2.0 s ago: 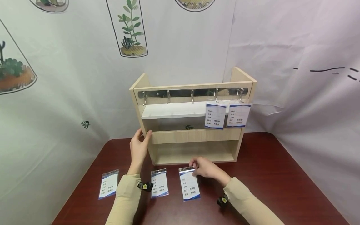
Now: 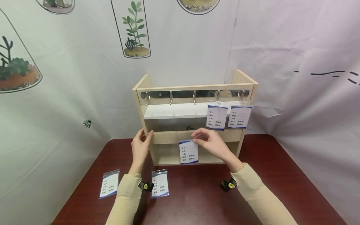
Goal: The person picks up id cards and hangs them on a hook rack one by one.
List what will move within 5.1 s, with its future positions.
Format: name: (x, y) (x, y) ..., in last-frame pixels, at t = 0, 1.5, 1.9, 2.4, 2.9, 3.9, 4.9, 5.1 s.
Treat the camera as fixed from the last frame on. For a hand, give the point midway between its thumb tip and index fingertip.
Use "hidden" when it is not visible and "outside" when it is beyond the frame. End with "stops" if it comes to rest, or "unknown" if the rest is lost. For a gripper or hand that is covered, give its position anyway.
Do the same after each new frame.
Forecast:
white and blue ID card: (188, 151) (195, 123) (195, 120) stops
right hand: (191, 140) (200, 111) (199, 106) (198, 104) (197, 103) (197, 103) (205, 106) (207, 106)

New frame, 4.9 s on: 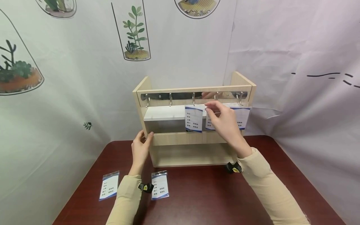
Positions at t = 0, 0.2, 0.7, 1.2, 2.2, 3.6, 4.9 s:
right hand: (204, 107) (206, 108) (215, 109) (233, 114) (252, 123) (247, 140) (239, 140)

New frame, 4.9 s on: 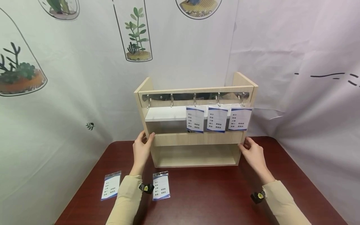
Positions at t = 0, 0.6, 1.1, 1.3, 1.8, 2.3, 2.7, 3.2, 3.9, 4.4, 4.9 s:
left hand: (148, 132) (148, 132) (148, 132) (148, 132) (147, 136) (148, 145) (148, 154) (150, 163) (153, 173) (154, 177) (154, 179)

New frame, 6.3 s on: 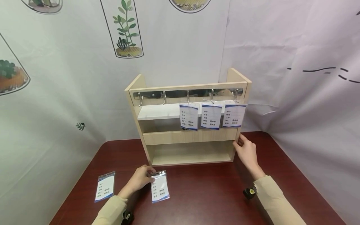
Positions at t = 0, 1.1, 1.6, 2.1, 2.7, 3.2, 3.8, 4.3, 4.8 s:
white and blue ID card: (160, 186) (164, 164) (164, 148) (165, 136) (170, 121) (168, 119) (168, 120) stops
left hand: (151, 179) (155, 156) (153, 140) (155, 126) (159, 110) (156, 104) stops

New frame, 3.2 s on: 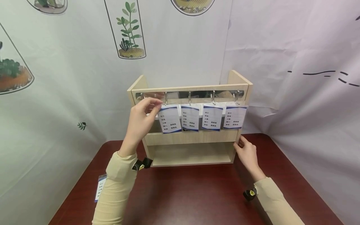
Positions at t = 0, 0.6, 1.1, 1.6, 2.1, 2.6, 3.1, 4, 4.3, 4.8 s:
left hand: (158, 104) (158, 103) (158, 104) (158, 104) (158, 105) (158, 104) (157, 103) (150, 107) (144, 109) (127, 113)

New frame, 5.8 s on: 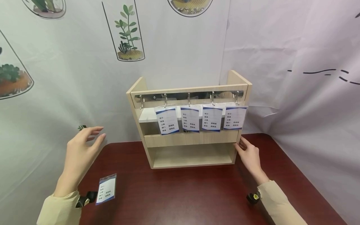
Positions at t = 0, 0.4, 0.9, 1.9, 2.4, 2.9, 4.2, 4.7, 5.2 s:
left hand: (99, 133) (93, 142) (90, 153) (98, 167) (98, 173) (98, 178) (99, 185) unknown

